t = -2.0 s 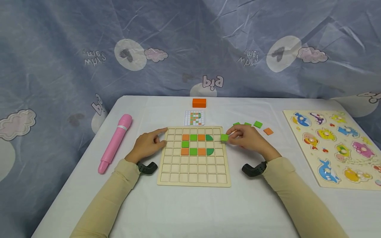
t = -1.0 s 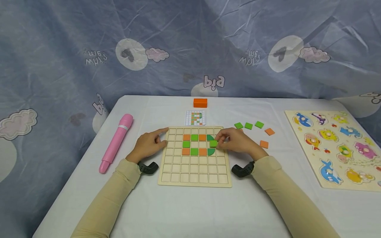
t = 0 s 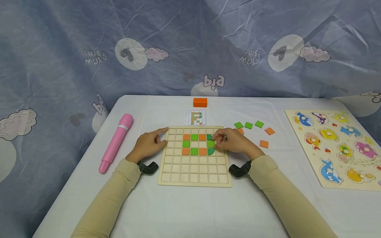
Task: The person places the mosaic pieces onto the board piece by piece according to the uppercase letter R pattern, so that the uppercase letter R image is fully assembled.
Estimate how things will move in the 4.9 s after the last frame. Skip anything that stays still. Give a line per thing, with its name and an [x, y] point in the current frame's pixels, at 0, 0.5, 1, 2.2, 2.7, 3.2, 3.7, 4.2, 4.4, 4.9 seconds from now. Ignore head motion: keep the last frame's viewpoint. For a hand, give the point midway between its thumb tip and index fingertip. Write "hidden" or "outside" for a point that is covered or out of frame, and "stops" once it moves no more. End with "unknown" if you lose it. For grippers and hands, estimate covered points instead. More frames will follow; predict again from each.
green square tile: [260, 124] [260, 124] [260, 124] [260, 124] [259, 124] [258, 124] [258, 124] [250, 122] [243, 122] [224, 129]
right hand: [218, 145] [232, 130] [261, 120] [267, 125] [266, 126] [266, 127] [267, 127] [257, 124] [250, 125] [231, 131]

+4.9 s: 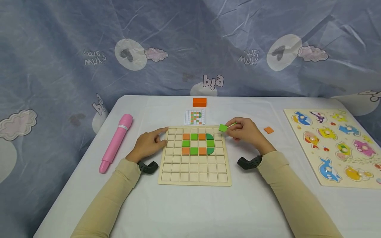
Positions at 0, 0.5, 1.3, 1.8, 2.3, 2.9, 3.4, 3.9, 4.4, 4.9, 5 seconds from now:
green square tile: [223, 128] [210, 137] [195, 151] [189, 157] [185, 159] stops
right hand: [231, 130] [217, 139] [204, 153] [196, 159] [193, 160] [193, 160] [207, 153] [236, 145] [260, 145] [269, 144] [270, 143]

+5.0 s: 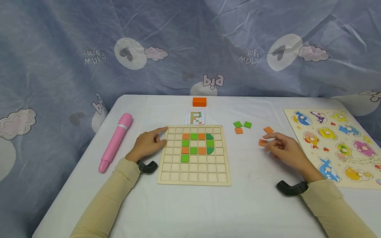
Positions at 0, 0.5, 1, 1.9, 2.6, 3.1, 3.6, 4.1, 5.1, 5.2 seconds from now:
orange square tile: [263, 143] [263, 143] [263, 143] [239, 148] [208, 151] [197, 158] [193, 159] stops
right hand: [270, 143] [271, 143] [272, 145] [249, 151] [218, 154] [206, 159] [202, 159] [202, 159] [217, 144] [221, 140]

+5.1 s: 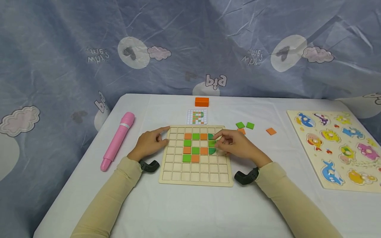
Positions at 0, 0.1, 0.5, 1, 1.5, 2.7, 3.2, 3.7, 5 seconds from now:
orange square tile: [271, 131] [271, 131] [271, 131] [271, 131] [271, 131] [271, 131] [271, 130] [268, 130] [225, 137]
right hand: [219, 144] [224, 140] [244, 127] [274, 119] [279, 123] [278, 132] [278, 132] [275, 131] [233, 139]

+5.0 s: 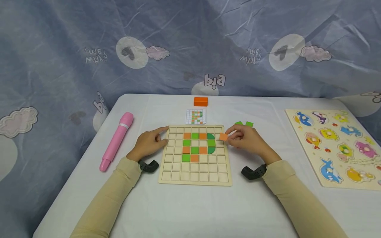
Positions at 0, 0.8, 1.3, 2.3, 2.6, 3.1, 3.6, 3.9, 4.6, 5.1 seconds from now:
orange square tile: [224, 137] [200, 151] [191, 156] [185, 163] [186, 165] stops
right hand: [232, 139] [208, 153] [198, 157] [193, 163] [195, 166] [193, 168] [193, 168] [194, 166] [220, 132] [248, 120]

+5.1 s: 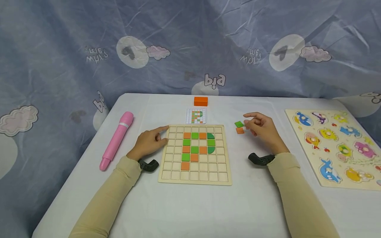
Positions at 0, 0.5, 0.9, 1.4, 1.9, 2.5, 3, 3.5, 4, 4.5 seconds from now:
green square tile: [249, 124] [249, 124] [249, 124] [249, 124] [249, 124] [250, 124] [243, 131] [226, 141] [213, 154] [202, 164]
right hand: [248, 119] [262, 118] [260, 121] [257, 125] [257, 126] [257, 127] [249, 134] [234, 144] [221, 157] [211, 167]

